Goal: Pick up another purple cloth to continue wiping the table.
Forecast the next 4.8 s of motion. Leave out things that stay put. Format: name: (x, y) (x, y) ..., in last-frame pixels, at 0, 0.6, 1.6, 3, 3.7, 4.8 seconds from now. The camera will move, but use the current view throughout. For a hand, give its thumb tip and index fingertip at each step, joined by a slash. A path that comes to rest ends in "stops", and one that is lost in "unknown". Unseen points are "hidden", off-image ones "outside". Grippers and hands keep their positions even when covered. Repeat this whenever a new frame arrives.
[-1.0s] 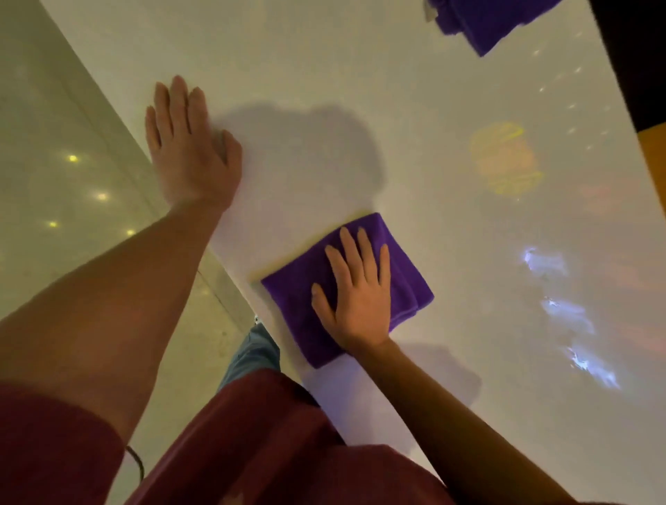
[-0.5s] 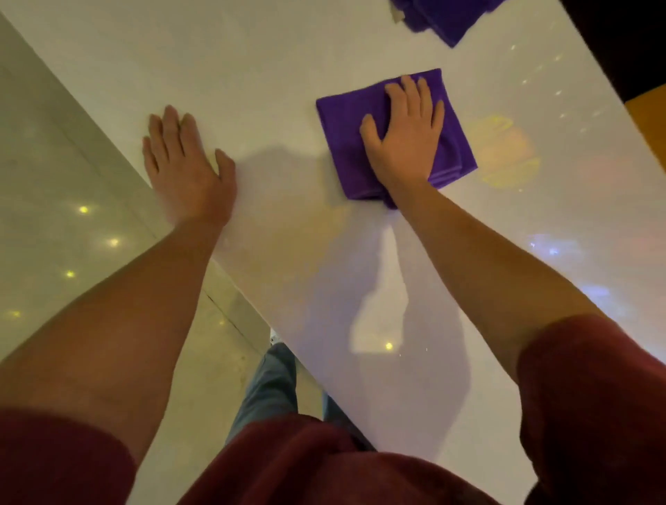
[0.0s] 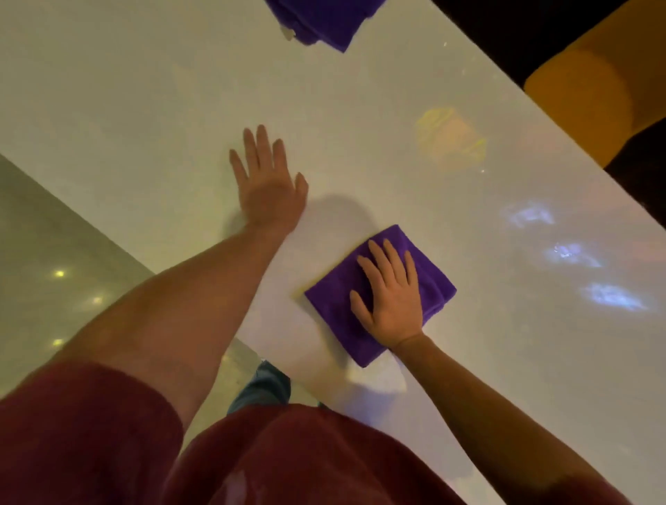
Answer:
purple cloth: (381, 295) (412, 105) (461, 195) (588, 234) (637, 315) outside
left hand: (295, 176)/(272, 142) (329, 180)/(296, 150) (330, 182)/(296, 152) (511, 288)/(500, 254) (514, 289)/(504, 256) (511, 290)/(507, 259)
right hand: (353, 286)/(363, 255) (389, 87)/(402, 69) (445, 174)/(465, 160) (587, 215)/(608, 202) (636, 295)/(660, 284) outside

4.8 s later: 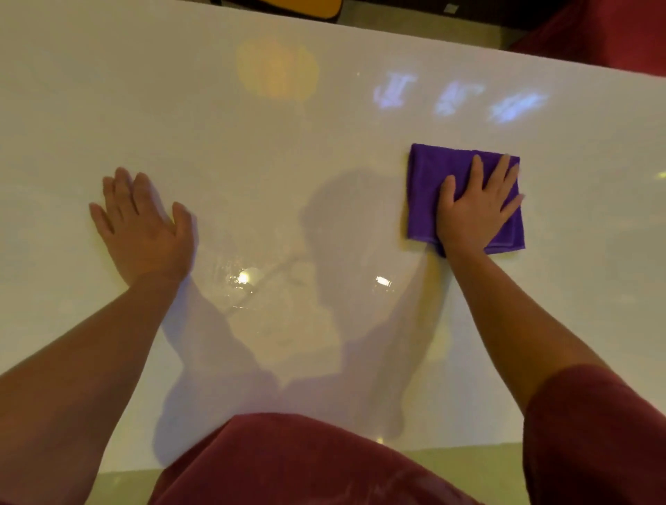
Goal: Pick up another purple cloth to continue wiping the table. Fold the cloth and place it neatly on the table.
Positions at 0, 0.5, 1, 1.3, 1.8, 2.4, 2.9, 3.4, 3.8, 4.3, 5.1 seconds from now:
purple cloth: (465, 199) (348, 327) (229, 279) (119, 262) outside (35, 375) (42, 422) outside outside outside outside
left hand: (169, 206)/(130, 179) (173, 206)/(131, 178) outside outside outside outside outside outside unknown
right hand: (452, 180)/(480, 161) (328, 311)/(354, 277) (195, 277)/(208, 233) (75, 264)/(89, 216) outside outside (18, 409)/(49, 373) outside outside unknown

